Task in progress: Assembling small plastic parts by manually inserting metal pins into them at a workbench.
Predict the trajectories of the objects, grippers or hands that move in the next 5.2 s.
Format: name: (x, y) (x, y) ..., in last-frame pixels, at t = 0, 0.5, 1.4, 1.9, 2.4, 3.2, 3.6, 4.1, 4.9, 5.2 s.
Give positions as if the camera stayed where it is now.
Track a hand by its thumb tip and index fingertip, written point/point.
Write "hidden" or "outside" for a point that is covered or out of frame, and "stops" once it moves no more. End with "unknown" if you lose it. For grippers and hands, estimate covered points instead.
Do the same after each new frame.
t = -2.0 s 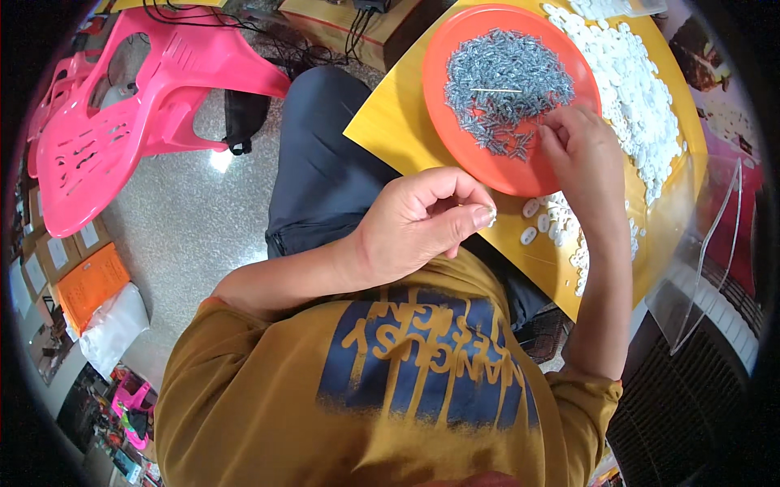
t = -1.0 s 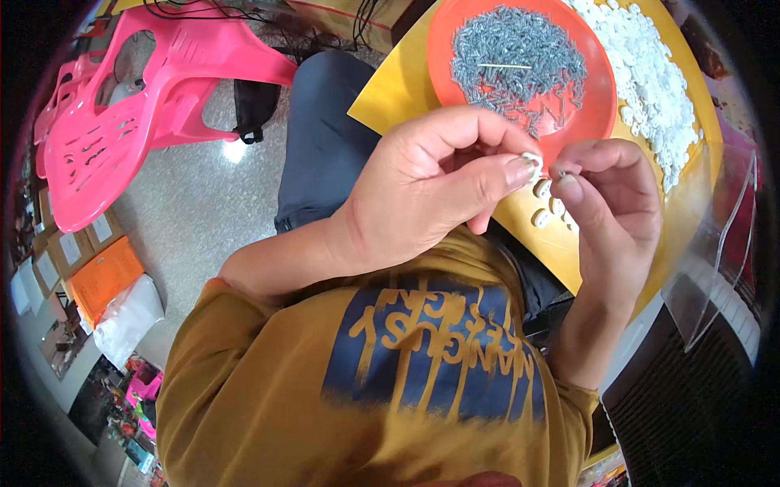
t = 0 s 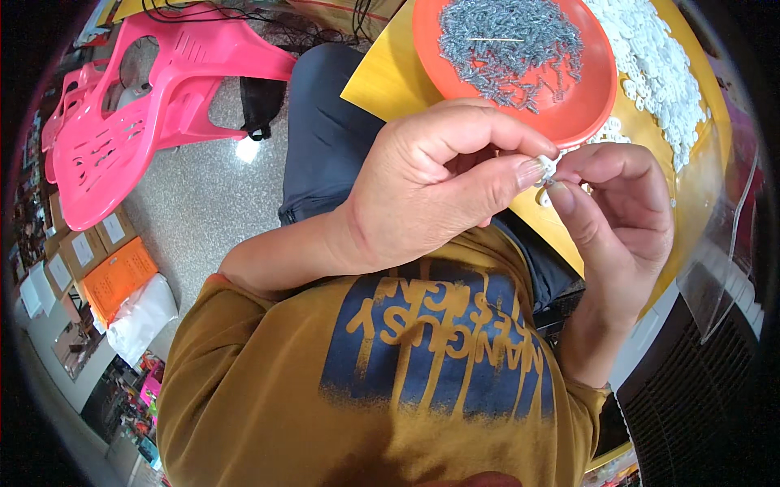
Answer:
white plastic cord-lock insert: (545, 168) (543, 173) (537, 171) (486, 210) (504, 214) (499, 209) (491, 205) (523, 199) (585, 212) (585, 218)
small metal spring: (552, 180) (548, 179) (543, 180) (498, 217) (515, 222) (511, 216) (503, 213) (537, 208) (596, 218) (596, 224)
white oval cord-lock shell: (544, 198) (544, 198) (544, 198) (544, 198) (544, 198) hidden hidden (575, 205) (606, 215) (606, 218)
left hand: (527, 175)/(543, 153) (519, 180)/(539, 158) (521, 173)/(539, 157) (479, 208)/(489, 201) (497, 212)/(506, 208) (491, 207)/(502, 203) (484, 205)/(492, 203) (513, 198)/(524, 190) (579, 209)/(591, 193) (578, 217)/(591, 199)
right hand: (562, 195)/(587, 172) (557, 197)/(579, 174) (552, 193)/(554, 173) (504, 239)/(519, 227) (559, 211)/(568, 196) (559, 203)/(558, 182) (557, 205)/(555, 183) (578, 208)/(583, 200) (613, 234)/(609, 203) (619, 233)/(614, 204)

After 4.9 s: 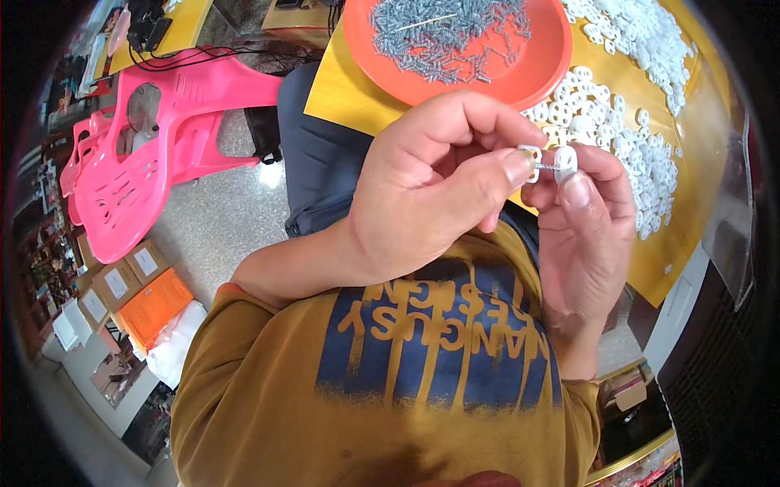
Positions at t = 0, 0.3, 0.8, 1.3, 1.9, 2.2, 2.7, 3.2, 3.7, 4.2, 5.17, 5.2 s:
white plastic cord-lock insert: (530, 163) (531, 170) (529, 170) (533, 169) (533, 169) (539, 174) (538, 177) (549, 186) (558, 195) (557, 193) (556, 214) (559, 209)
white oval cord-lock shell: (565, 163) (567, 166) (562, 166) (562, 164) (565, 166) (560, 172) (556, 171) (560, 178) (571, 186) (567, 190) (564, 213) (567, 208)
left hand: (518, 160)/(535, 141) (522, 169)/(534, 146) (520, 173)/(535, 147) (527, 172)/(537, 148) (526, 168)/(535, 146) (526, 179)/(537, 154) (522, 187)/(541, 145) (531, 195)/(556, 150) (534, 212)/(559, 159) (538, 214)/(552, 167) (531, 229)/(544, 203) (531, 221)/(545, 197)
right hand: (580, 184)/(570, 150) (587, 181)/(577, 150) (575, 185)/(575, 159) (575, 186)/(575, 162) (582, 193)/(580, 160) (574, 198)/(576, 166) (574, 200)/(573, 166) (548, 219)/(573, 163) (551, 223)/(581, 166) (554, 220)/(573, 166) (573, 241)/(572, 205) (572, 232)/(572, 199)

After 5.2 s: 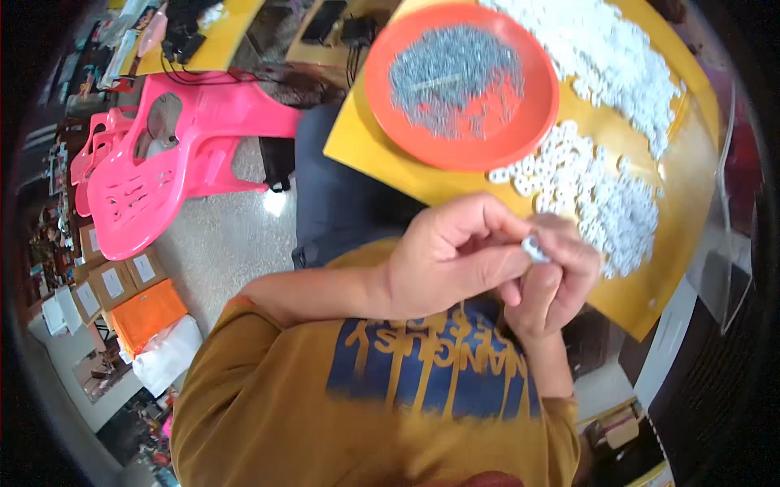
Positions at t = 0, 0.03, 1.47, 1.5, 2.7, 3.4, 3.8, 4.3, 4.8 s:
white oval cord-lock shell: hidden hidden hidden hidden (566, 263) (500, 204) hidden hidden hidden
left hand: (510, 261)/(522, 241) (511, 255)/(523, 236) (545, 197)/(562, 190) (547, 198)/(563, 190) (562, 252)/(561, 251) (495, 212)/(495, 200) (525, 206)/(528, 190) (537, 193)/(531, 186) (545, 233)/(558, 223)
right hand: (545, 271)/(544, 242) (545, 264)/(545, 237) (584, 268)/(593, 260) (584, 267)/(593, 260) (554, 278)/(581, 243) (550, 277)/(560, 266) (559, 264)/(573, 252) (559, 260)/(574, 251) (573, 238)/(577, 217)

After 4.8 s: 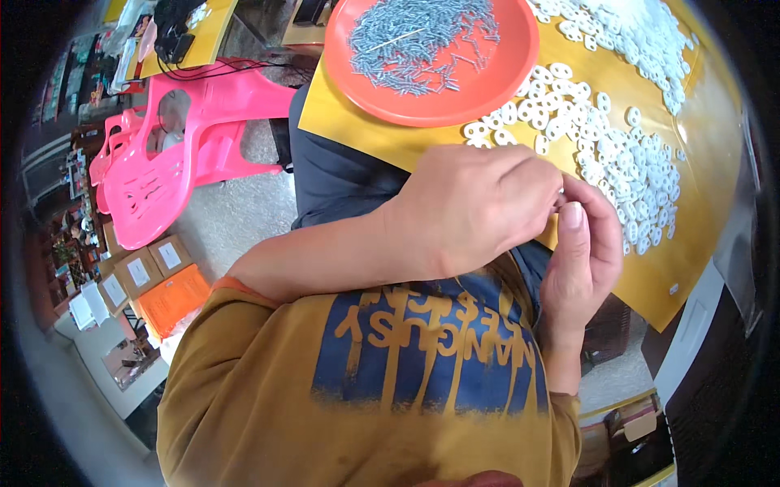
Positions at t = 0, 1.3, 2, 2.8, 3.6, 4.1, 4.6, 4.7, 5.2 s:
white plastic cord-lock insert: (559, 191) (395, 171) (364, 104) (401, 93) (403, 124) (424, 147) (430, 161) stops
small metal spring: hidden hidden (426, 84) hidden hidden (454, 149) (454, 166) stops
left hand: (531, 199)/(544, 186) (392, 181)/(395, 172) (356, 113)/(375, 90) (392, 98)/(401, 85) (389, 143)/(392, 122) (408, 152)/(430, 126) (410, 163)/(428, 140) (411, 161)/(429, 140) (418, 163)/(429, 142)
right hand: (566, 205)/(572, 179) (480, 52)/(487, 46) (425, 66)/(432, 50) (412, 71)/(423, 64) (416, 127)/(410, 120) (469, 140)/(457, 148) (470, 160)/(463, 159) (472, 159)/(463, 158) (466, 163)/(465, 163)

